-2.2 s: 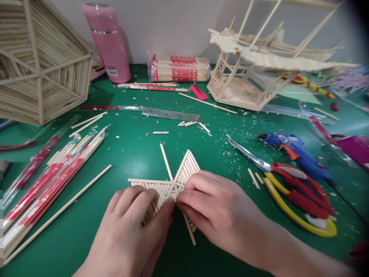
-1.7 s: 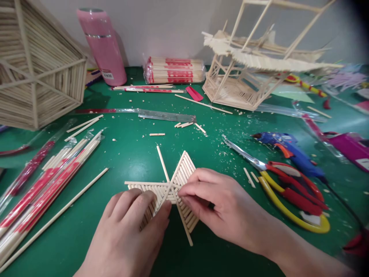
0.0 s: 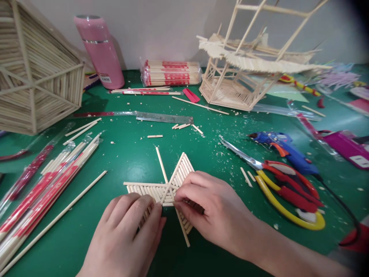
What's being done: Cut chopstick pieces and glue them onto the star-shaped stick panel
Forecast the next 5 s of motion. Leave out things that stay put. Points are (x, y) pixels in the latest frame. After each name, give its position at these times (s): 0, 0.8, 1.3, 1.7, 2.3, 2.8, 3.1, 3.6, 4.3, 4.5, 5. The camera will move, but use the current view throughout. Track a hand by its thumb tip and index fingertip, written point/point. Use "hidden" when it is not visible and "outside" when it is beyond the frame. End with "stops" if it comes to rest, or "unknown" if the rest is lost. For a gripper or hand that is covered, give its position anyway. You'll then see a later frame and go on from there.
left hand: (154, 213)/(161, 207) (165, 214)/(173, 203) (168, 216)/(172, 208) (168, 219)/(173, 210) (156, 215)/(163, 204) (157, 212)/(163, 207) (157, 212)/(162, 211) (157, 210)/(164, 208) (162, 206)/(170, 203) (162, 207)/(168, 205) (163, 205)/(172, 204)
right hand: (179, 199)/(180, 208) (182, 196)/(179, 203) (183, 197)/(182, 205) (183, 197)/(183, 206) (181, 197)/(177, 201) (173, 206)/(176, 206) (173, 202)/(177, 207) (173, 201)/(178, 207) (186, 181)/(183, 185) (187, 182)/(182, 185) (186, 183)/(182, 188)

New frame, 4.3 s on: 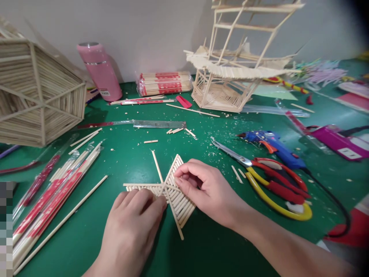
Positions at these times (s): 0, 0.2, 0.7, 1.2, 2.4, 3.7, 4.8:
left hand: (158, 205)/(165, 201) (158, 205)/(164, 204) (159, 203)/(167, 203) (161, 203)/(166, 204) (153, 251)/(159, 225) (160, 214)/(170, 197) (162, 217)/(171, 197)
right hand: (179, 180)/(176, 184) (179, 181)/(175, 184) (179, 182)/(175, 187) (177, 181)/(175, 186) (187, 171)/(180, 162) (181, 194)/(177, 199) (179, 194)/(179, 201)

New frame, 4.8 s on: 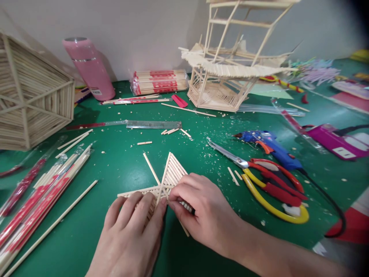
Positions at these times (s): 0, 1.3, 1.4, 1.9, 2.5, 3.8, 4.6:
star-shaped stick panel: (160, 188) (160, 188) (160, 188) (160, 188) (160, 190) (162, 175) (156, 185)
left hand: (155, 224)/(164, 202) (151, 226)/(164, 209) (153, 228)/(165, 211) (154, 226)/(165, 210) (153, 226)/(164, 211) (125, 218)/(104, 186) (152, 209)/(159, 216)
right hand: (173, 200)/(172, 207) (174, 206)/(166, 211) (174, 207)/(168, 212) (175, 208)/(167, 213) (175, 204)/(162, 199) (183, 161)/(182, 138) (171, 197)/(178, 144)

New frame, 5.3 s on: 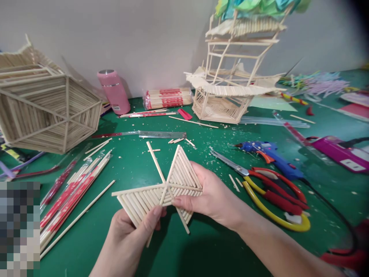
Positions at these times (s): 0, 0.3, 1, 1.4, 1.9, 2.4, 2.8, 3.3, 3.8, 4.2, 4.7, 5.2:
star-shaped stick panel: (165, 186) (165, 186) (164, 187) (164, 187) (165, 183) (165, 183) (166, 182) (173, 169) (169, 173) (168, 174) (169, 174) (171, 169)
left hand: (160, 204)/(161, 223) (162, 204)/(161, 227) (166, 203)/(162, 217) (169, 204)/(163, 207) (160, 198)/(164, 208) (163, 200)/(161, 220) (155, 199)/(163, 205) (177, 192)/(175, 194) (170, 191)/(169, 190) (170, 191)/(168, 192) (170, 191)/(169, 189) (146, 180)/(160, 184)
right hand: (174, 202)/(172, 172) (173, 202)/(173, 173) (171, 205)/(173, 171) (171, 206)/(172, 171) (172, 203)/(174, 169) (173, 202)/(175, 171) (173, 199)/(176, 169) (187, 175)/(184, 159) (184, 185)/(179, 172) (182, 185)/(178, 174) (182, 184)/(177, 174) (186, 179)/(179, 167)

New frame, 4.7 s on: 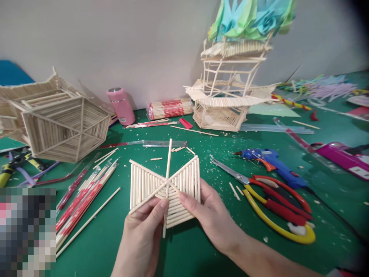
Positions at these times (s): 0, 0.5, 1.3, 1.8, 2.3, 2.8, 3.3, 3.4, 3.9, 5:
star-shaped stick panel: (168, 182) (170, 177) (165, 184) (166, 187) (165, 188) (166, 185) (166, 186) (166, 186) (166, 186) (171, 198)
left hand: (169, 198)/(168, 196) (147, 187)/(160, 192) (165, 198)/(164, 197) (166, 200)/(165, 204) (167, 201)/(165, 208) (165, 199)/(165, 199) stops
right hand: (179, 192)/(176, 182) (183, 187)/(178, 176) (179, 195)/(185, 163) (175, 199)/(177, 178) (176, 198)/(177, 177) (176, 196)/(179, 174) (176, 197)/(179, 175) (176, 196)/(179, 175) (177, 196)/(179, 174) (189, 197)/(189, 173)

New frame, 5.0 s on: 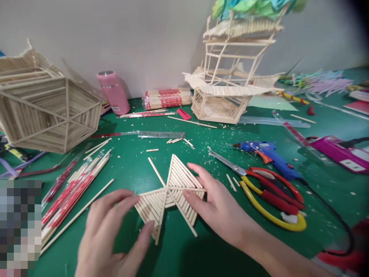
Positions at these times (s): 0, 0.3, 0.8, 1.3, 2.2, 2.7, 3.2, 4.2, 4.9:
star-shaped stick panel: (167, 190) (165, 199) stops
right hand: (185, 189)/(186, 164) (184, 201)/(181, 180) (176, 211)/(175, 221) (177, 211)/(180, 225) (177, 213)/(178, 227) (175, 212)/(176, 221) (172, 210)/(173, 220) (174, 210)/(173, 222) (200, 179)/(196, 181)

